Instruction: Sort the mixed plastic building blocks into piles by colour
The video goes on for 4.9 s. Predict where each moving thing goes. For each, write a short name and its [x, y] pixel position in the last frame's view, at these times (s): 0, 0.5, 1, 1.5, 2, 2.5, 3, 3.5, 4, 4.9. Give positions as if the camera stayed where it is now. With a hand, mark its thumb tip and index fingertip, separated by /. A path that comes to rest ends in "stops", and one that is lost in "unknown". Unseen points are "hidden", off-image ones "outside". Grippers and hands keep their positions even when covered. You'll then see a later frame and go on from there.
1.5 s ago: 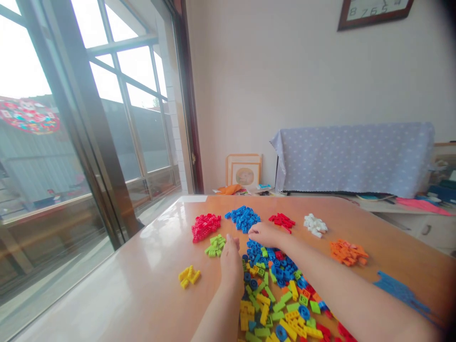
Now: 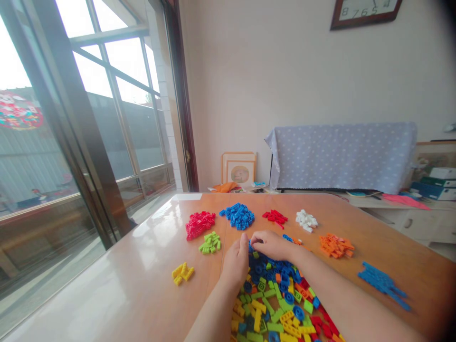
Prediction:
left hand: [246, 236]/[254, 244] [243, 235]/[250, 243] [239, 232]/[245, 239] [254, 241]/[258, 254] [253, 239]/[257, 252] [256, 242]/[258, 254] [269, 258]/[268, 255] [266, 260]/[264, 253] [262, 258]/[262, 251] [256, 253]/[259, 246]
right hand: [255, 245]/[253, 248] [263, 212]/[259, 212] unknown

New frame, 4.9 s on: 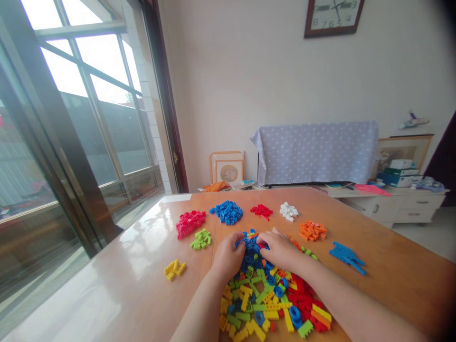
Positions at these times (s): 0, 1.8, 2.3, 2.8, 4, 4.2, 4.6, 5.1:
left hand: [243, 244]/[246, 238] [173, 228]/[169, 231] [180, 219]/[175, 224] [174, 225]/[173, 226] [253, 245]/[254, 242] [244, 233]/[243, 232] [232, 223]/[228, 233] [227, 222]/[229, 226]
right hand: [266, 250]/[261, 247] [275, 246]/[266, 238] [275, 243]/[268, 237] [275, 243]/[268, 238] [279, 244]/[273, 246] [279, 244]/[273, 246] [280, 242]/[273, 244] [279, 241]/[271, 241]

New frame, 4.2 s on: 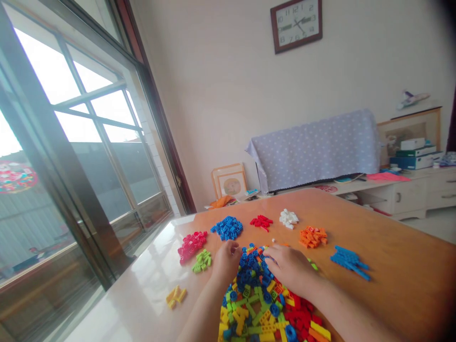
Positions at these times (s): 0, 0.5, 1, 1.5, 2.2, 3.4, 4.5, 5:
left hand: [239, 250]/[239, 249] [229, 241]/[227, 251] [225, 240]/[227, 244] [230, 238]/[231, 239] [234, 256]/[234, 252] [229, 233]/[228, 232] [258, 245]/[258, 249] [260, 254]/[259, 258]
right hand: [269, 258]/[266, 261] [268, 256]/[264, 258] [268, 255]/[262, 256] [268, 254]/[265, 258] [268, 255]/[265, 259] [269, 254]/[267, 260] [263, 288]/[261, 255] [261, 287]/[260, 261]

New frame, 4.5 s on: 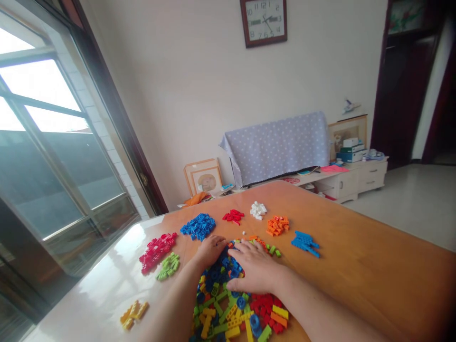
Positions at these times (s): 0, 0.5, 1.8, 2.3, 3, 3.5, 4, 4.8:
small red block: hidden hidden hidden hidden hidden [230, 261] [222, 262] [242, 226]
left hand: [228, 241]/[229, 245] [229, 251]/[229, 254] [235, 292]/[237, 271] [212, 279]/[221, 269] [205, 276]/[209, 276] [223, 276]/[223, 262] [222, 269]/[224, 266] [200, 261]/[203, 267]
right hand: [230, 286]/[230, 252] [228, 285]/[229, 258] [242, 262]/[240, 267] [260, 261]/[258, 262] [248, 273]/[251, 273] [233, 258]/[235, 265] [226, 266]/[225, 264] [242, 227]/[244, 225]

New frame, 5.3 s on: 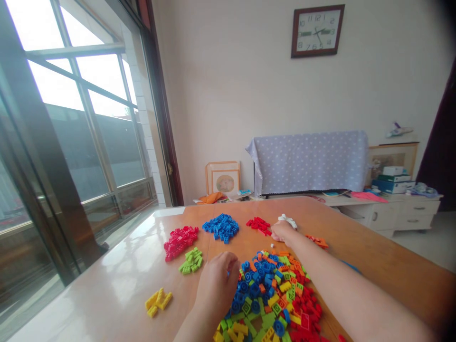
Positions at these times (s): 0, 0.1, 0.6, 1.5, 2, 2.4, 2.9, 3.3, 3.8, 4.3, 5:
small white block: [272, 245] [272, 245] [272, 245] [290, 219] hidden hidden hidden hidden hidden hidden hidden
left hand: [237, 263]/[238, 270] [237, 263]/[238, 270] [238, 264]/[239, 270] [238, 264]/[239, 271] [237, 265]/[238, 272] [238, 266]/[239, 271] [238, 266]/[239, 273] [238, 271]/[239, 273] [241, 284]/[241, 282] [240, 285]/[242, 286] [246, 286]/[246, 284]
right hand: [266, 225]/[267, 224] [265, 226]/[266, 226] [271, 241]/[273, 240] [289, 217]/[293, 224] [275, 239]/[279, 240] unknown

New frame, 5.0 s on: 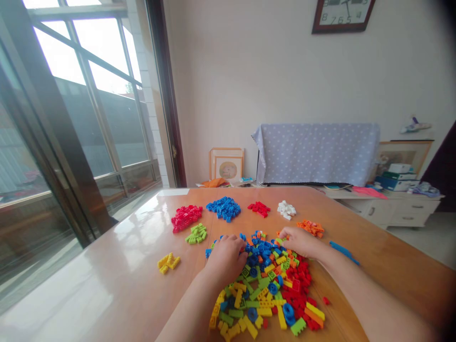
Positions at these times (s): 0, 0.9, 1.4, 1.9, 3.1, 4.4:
small lime green block: hidden hidden [260, 243] [211, 226] hidden hidden
left hand: [246, 255]/[246, 254] [251, 250]/[253, 248] [257, 250]/[261, 249] [208, 230]/[209, 233] [233, 237]/[233, 240] [249, 245]/[250, 249]
right hand: [283, 245]/[283, 241] [277, 236]/[277, 232] [263, 238]/[260, 241] [278, 228]/[276, 232] [282, 243]/[276, 241] [311, 222]/[309, 224]

